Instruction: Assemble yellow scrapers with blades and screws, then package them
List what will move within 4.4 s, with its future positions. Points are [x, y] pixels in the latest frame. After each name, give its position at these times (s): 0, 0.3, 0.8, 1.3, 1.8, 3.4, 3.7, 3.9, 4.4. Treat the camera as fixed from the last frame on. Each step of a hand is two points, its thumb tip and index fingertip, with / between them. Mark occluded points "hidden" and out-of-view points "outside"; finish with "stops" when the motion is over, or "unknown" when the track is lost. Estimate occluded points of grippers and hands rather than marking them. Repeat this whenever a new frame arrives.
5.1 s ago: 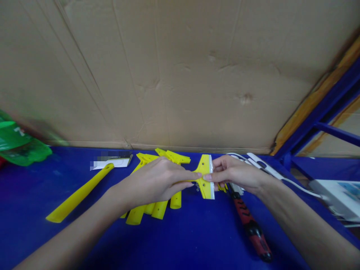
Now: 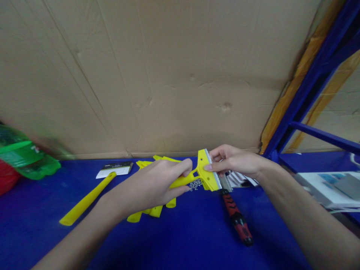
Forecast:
yellow scraper with blade: [183, 180] [183, 179] [179, 176] [174, 182] [174, 181] [155, 172] [157, 175] [158, 176] [158, 180]
left hand: [187, 187]/[183, 181] [185, 184]/[182, 180] [182, 181]/[189, 167] [179, 185]/[180, 181] [181, 186]/[192, 172] [164, 171]/[174, 169] unknown
right hand: [203, 178]/[203, 172] [203, 177]/[205, 172] [195, 175]/[198, 172] [191, 182]/[195, 176] [190, 182]/[195, 177] [195, 176]/[198, 176] [199, 185]/[195, 188] stops

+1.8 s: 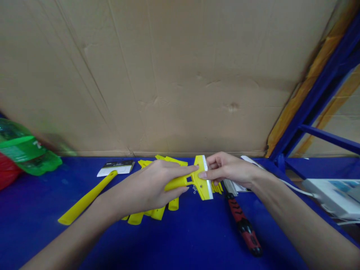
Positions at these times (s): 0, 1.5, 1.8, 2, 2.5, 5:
yellow scraper with blade: [179, 182] [158, 172] [160, 174] [162, 176] [162, 180] hidden
left hand: [187, 187]/[198, 173] [169, 171]/[179, 170] unknown
right hand: [196, 184]/[201, 179] [200, 178]/[203, 178] [204, 187]/[199, 190] [204, 187]/[199, 189] [205, 188]/[200, 190] [199, 171]/[205, 171]

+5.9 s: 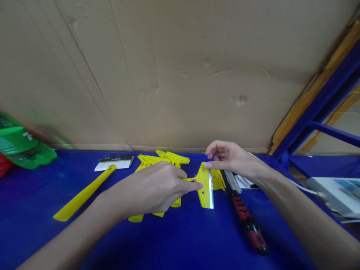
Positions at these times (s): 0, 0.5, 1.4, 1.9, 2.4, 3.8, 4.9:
yellow scraper with blade: [179, 184] [164, 174] [166, 180] [174, 177] [172, 177] [162, 175] [175, 180]
left hand: [184, 187]/[197, 192] [175, 175]/[185, 175] [176, 182]/[186, 183] [181, 180]/[194, 178] [180, 179]/[194, 177] [170, 177]/[181, 176] [182, 182]/[191, 182]
right hand: [202, 166]/[207, 158] [210, 182]/[209, 181] [210, 182]/[209, 182] [200, 177]/[208, 178] [200, 176]/[212, 178] [208, 198]/[207, 195] [196, 177]/[212, 174]

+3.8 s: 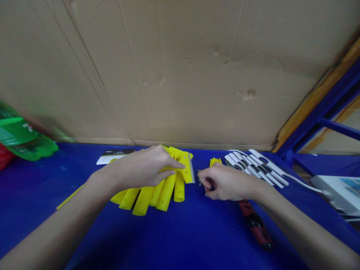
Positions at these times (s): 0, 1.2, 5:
yellow scraper with blade: [165, 170] [179, 174] [191, 175]
left hand: [174, 172]/[184, 170] [186, 176]/[195, 177] [172, 182]/[212, 186]
right hand: [211, 193]/[211, 190] [201, 171]/[218, 168] [207, 168]/[214, 168]

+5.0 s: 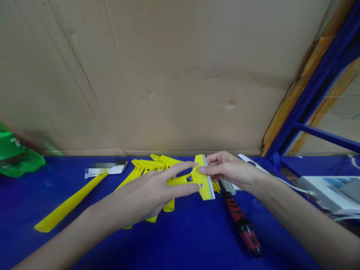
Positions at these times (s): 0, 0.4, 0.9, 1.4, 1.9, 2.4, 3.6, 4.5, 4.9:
yellow scraper with blade: [179, 181] [182, 185] [181, 185] [182, 183] [175, 191] [186, 205] [165, 214] [162, 214] [165, 212]
left hand: [161, 190]/[200, 191] [162, 196]/[203, 196] [163, 197]/[201, 195] [167, 196]/[201, 191] [194, 177]/[194, 159] [199, 189]/[195, 169] [178, 197]/[177, 177] stops
right hand: [192, 173]/[201, 173] [195, 180]/[203, 177] [193, 180]/[201, 179] [194, 175]/[200, 178] [226, 166]/[228, 168] [235, 178]/[235, 179] [214, 193]/[214, 198] [208, 189]/[205, 188] [210, 178]/[205, 186]

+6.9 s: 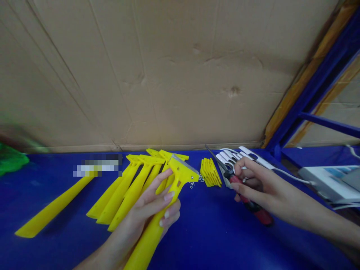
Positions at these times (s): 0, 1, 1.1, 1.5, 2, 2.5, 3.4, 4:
yellow scraper with blade: [165, 207] [167, 206] [168, 209] [166, 208] [165, 209] [169, 212] [173, 213] [168, 209]
red and black screwdriver: [237, 185] [239, 192] [239, 195] [236, 185] [231, 179] [236, 176] [241, 177] [236, 177]
small metal screw: [192, 178] [190, 177] [189, 177] [186, 176] [184, 175] [187, 176] hidden hidden
left hand: [177, 193]/[175, 171] [178, 193]/[175, 174] [179, 192]/[176, 175] [179, 193]/[174, 175] [180, 194]/[173, 175] [183, 195]/[176, 175] [187, 195]/[181, 176] [182, 193]/[174, 170]
right hand: [231, 182]/[235, 180] [239, 196]/[231, 189] [243, 201]/[231, 180] [246, 172]/[242, 171] [250, 172]/[243, 166] [255, 170]/[251, 166] [261, 168]/[258, 160] [255, 173]/[254, 163]

